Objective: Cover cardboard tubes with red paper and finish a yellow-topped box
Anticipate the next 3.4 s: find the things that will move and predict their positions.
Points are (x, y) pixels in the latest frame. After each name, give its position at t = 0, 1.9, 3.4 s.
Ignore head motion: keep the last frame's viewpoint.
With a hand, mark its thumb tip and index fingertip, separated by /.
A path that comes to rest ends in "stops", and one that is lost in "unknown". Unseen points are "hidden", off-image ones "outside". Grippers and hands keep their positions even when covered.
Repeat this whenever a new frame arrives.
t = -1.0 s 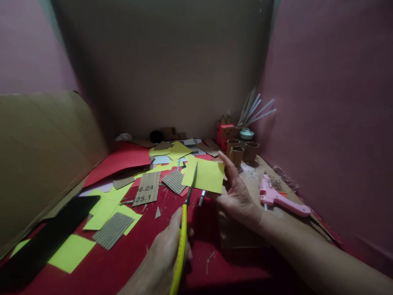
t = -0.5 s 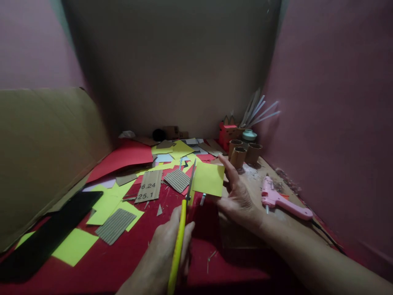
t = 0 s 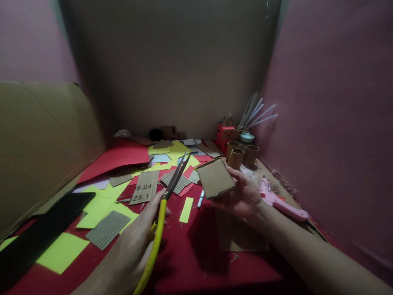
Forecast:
yellow-topped cardboard box: (216, 179) (220, 186) (218, 189)
right hand: (227, 169)/(215, 171) (225, 172)/(212, 177) (223, 175)/(212, 180)

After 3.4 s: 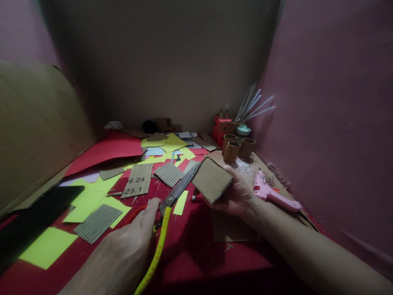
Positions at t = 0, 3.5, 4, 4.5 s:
yellow and red handled scissors: (165, 211) hidden hidden (179, 214)
yellow-topped cardboard box: (212, 181) (203, 174) (210, 173) (210, 175)
right hand: (218, 167)/(207, 173) (209, 194)/(204, 162) (199, 195)/(211, 166) (197, 196)/(211, 167)

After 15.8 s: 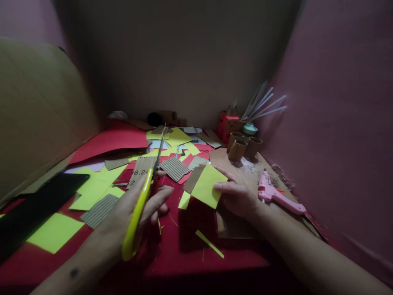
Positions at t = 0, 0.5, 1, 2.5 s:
yellow and red handled scissors: (151, 173) (180, 173) (152, 178) (168, 204)
yellow-topped cardboard box: (206, 185) (203, 193) (210, 179) (208, 182)
left hand: (175, 188)/(172, 178) (203, 192)/(185, 173) (167, 193)/(166, 177) (162, 221)/(171, 189)
right hand: (214, 188)/(206, 167) (206, 198)/(204, 163) (217, 191)/(210, 156) (212, 193)/(206, 160)

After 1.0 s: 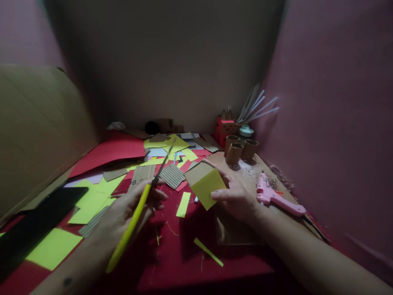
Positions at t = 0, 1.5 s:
yellow and red handled scissors: (148, 188) (166, 212)
left hand: (163, 202)/(163, 185) (160, 230)/(169, 197)

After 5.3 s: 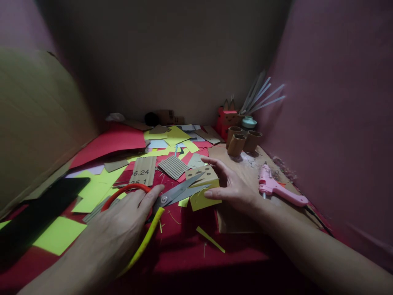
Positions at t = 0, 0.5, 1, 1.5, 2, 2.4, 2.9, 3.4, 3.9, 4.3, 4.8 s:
yellow and red handled scissors: hidden hidden (146, 184) (172, 193) (177, 195) stops
yellow-topped cardboard box: (204, 188) (203, 188) (211, 171) (221, 159) (212, 167) (205, 162) (202, 166) (202, 162) (197, 153) (197, 166) (202, 159)
right hand: (205, 196)/(201, 160) (205, 198)/(201, 161) (219, 168)/(210, 158) (231, 150)/(221, 149) (219, 156)/(206, 153) (222, 152)/(209, 154) (208, 171)/(205, 157) (211, 174)/(211, 151) (217, 174)/(212, 147) (215, 173)/(204, 155) (204, 176)/(211, 155)

